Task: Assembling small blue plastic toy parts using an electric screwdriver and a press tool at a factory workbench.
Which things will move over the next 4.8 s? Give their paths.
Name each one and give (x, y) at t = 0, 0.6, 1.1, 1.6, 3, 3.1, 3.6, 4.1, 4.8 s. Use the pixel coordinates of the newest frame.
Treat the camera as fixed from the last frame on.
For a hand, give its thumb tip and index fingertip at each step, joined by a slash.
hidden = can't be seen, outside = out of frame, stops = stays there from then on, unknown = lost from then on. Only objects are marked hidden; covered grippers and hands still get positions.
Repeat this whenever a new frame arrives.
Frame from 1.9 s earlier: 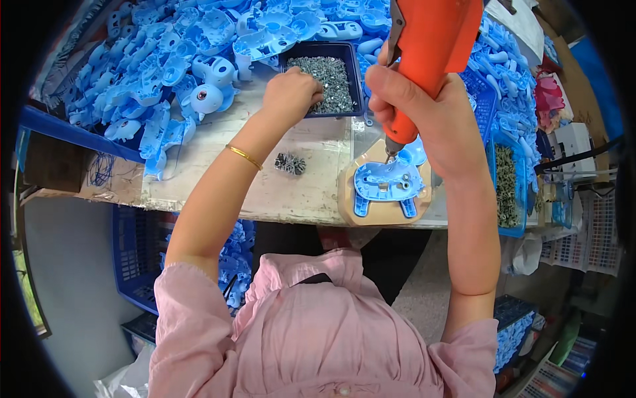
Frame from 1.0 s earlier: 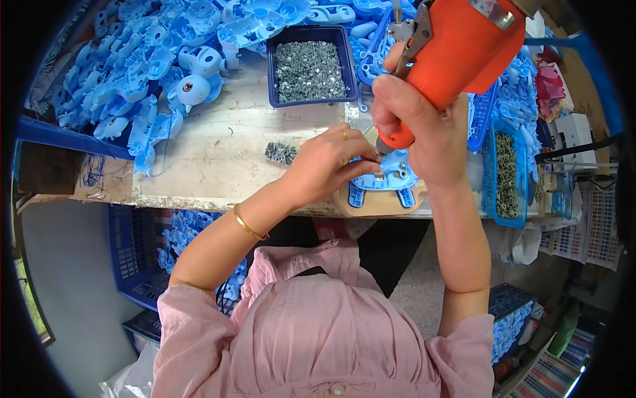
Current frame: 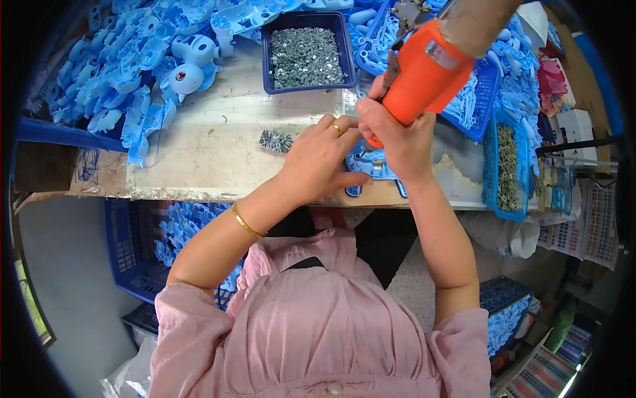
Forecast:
orange electric screwdriver: (422, 80) outside stops
black press tool with blue hose: hidden (450, 4) (524, 78) (523, 95) outside stops
blue toy half-shell with legs: (376, 167) (401, 158) (403, 150) (403, 150) hidden hidden hidden hidden hidden
blue toy front leg piece: hidden hidden hidden hidden (507, 97) (473, 121) (401, 180) stops
blue toy leg piece: hidden hidden hidden hidden hidden hidden hidden (420, 106) (357, 178)
left hand: (363, 183)/(362, 137) (361, 185)/(366, 146) (381, 188)/(390, 171) (381, 181)/(390, 170) (327, 231)/(348, 201) (379, 215)/(416, 191) (386, 208)/(408, 195) (387, 216)/(399, 199) (163, 67)/(155, 55)

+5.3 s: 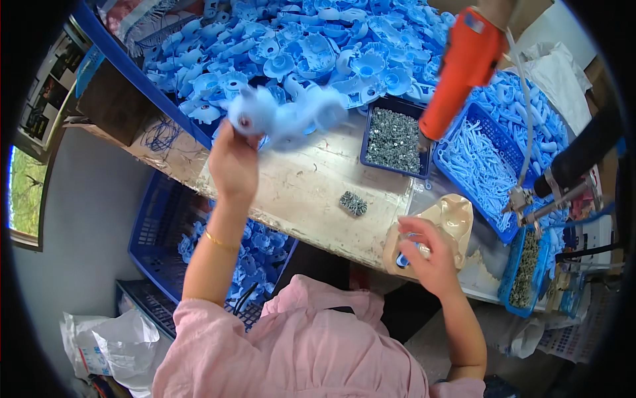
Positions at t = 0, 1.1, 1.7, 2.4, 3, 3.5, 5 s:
blue toy body half-shell: (283, 114) (458, 231) (440, 232) (443, 232) (437, 234) stops
blue toy leg piece: (403, 259) (409, 244) (397, 254) (506, 335) hidden hidden hidden
left hand: (223, 123)/(240, 107) (399, 260)/(419, 221) (399, 264)/(401, 241) (438, 251)/(441, 237) (419, 251)/(420, 245) (356, 186)/(360, 177) (250, 107)/(246, 91)
right hand: (400, 248)/(402, 222) (451, 257)/(456, 248) (421, 265)/(422, 240) (508, 336)/(511, 331) (563, 307)/(563, 308) (529, 296)/(533, 289) (438, 281)/(439, 277)

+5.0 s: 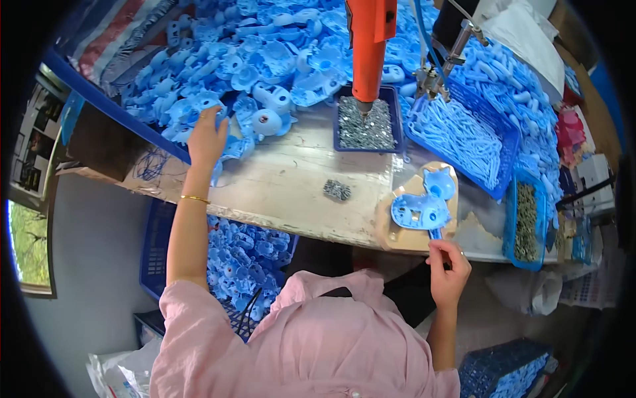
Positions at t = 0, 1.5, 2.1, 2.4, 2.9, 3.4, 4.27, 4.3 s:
blue toy hind leg piece: hidden (476, 139) (399, 240) (395, 240) (392, 231) (395, 226) (395, 232) (395, 232)
left hand: (225, 121)/(218, 106) (353, 202)/(361, 184) (386, 227)/(398, 217) (386, 224)/(398, 214) (387, 222)/(398, 214) (390, 237)/(409, 199) (339, 200)/(343, 180) (329, 194)/(333, 179)
right hand: (433, 247)/(434, 243) (481, 148)/(480, 141) (396, 262)/(404, 248) (391, 263)/(400, 248) (390, 250)/(398, 237) (417, 238)/(409, 224) (439, 222)/(435, 214) (442, 218)/(438, 211)

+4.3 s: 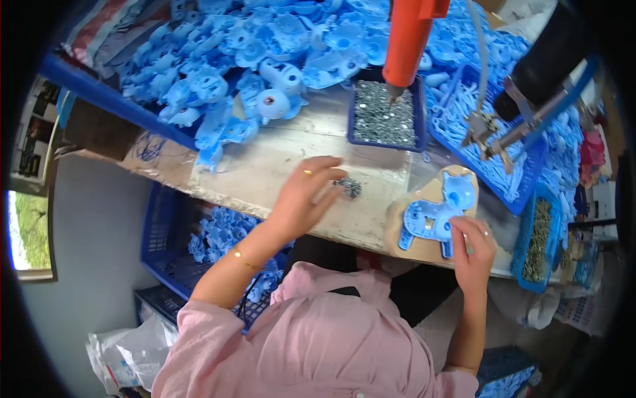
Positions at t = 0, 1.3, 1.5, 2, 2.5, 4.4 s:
blue toy body half-shell: (438, 215) (477, 212) (477, 212) (477, 212) (477, 212) (447, 213)
thin blue rod with ring end: hidden (451, 191) (438, 197) (450, 213) (467, 229) (431, 216)
left hand: (338, 190)/(342, 175) (453, 188)/(453, 195) (442, 190)/(444, 192) (444, 213)/(448, 216) (468, 229)/(461, 223) (415, 220)/(423, 202)
right hand: (456, 230)/(453, 222) (444, 236)/(444, 228) (514, 226)/(516, 219) (534, 223)/(537, 220) (483, 225)/(479, 217) (448, 224)/(448, 215)

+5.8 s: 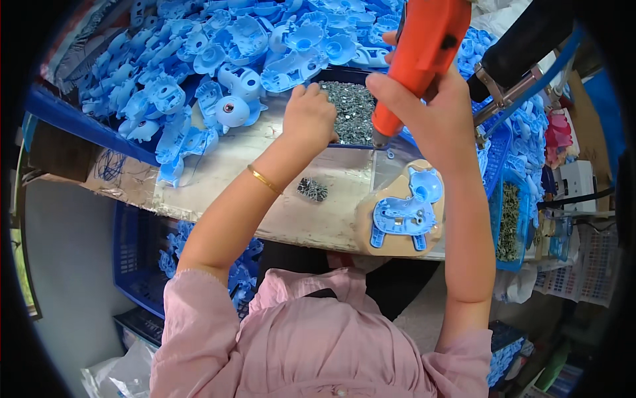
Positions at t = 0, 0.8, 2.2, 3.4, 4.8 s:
orange electric screwdriver: (422, 55) (479, 109) (456, 155) (392, 57) (392, 57)
black press tool with blue hose: (517, 55) hidden hidden (531, 160) outside
blue toy body half-shell: (407, 211) (407, 211) (399, 221) (426, 207) hidden
left hand: (330, 126)/(323, 123) (388, 192)/(387, 183) (386, 233)/(392, 187) (405, 240)/(410, 225) (290, 267)/(298, 233)
right hand: (368, 86)/(389, 52) (421, 133)/(414, 104) (405, 170)/(410, 152) (534, 157)/(539, 110) (517, 161)/(522, 154)

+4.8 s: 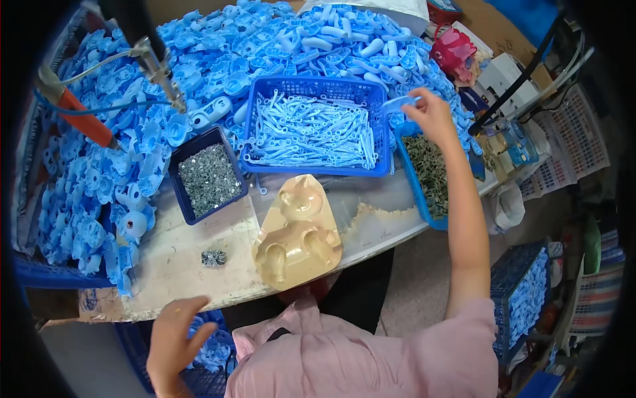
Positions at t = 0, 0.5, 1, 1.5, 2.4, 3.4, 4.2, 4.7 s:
blue toy leg piece: (399, 103) (312, 243) (289, 246) (272, 248) (260, 254) (259, 251) (259, 248) (258, 255)
left hand: (214, 330)/(204, 302) (307, 279)/(313, 257) (288, 279)/(289, 258) (273, 277)/(271, 255) (262, 281)/(259, 261) (261, 279)/(256, 259) (260, 277)/(256, 257) (259, 283)/(257, 265)
right hand: (405, 108)/(408, 97) (368, 111)/(363, 106) (369, 71)/(367, 60) (392, 50)/(387, 52) (352, 47)/(345, 35) (333, 55)/(332, 52) (336, 62)/(332, 47) (322, 45)/(321, 33)

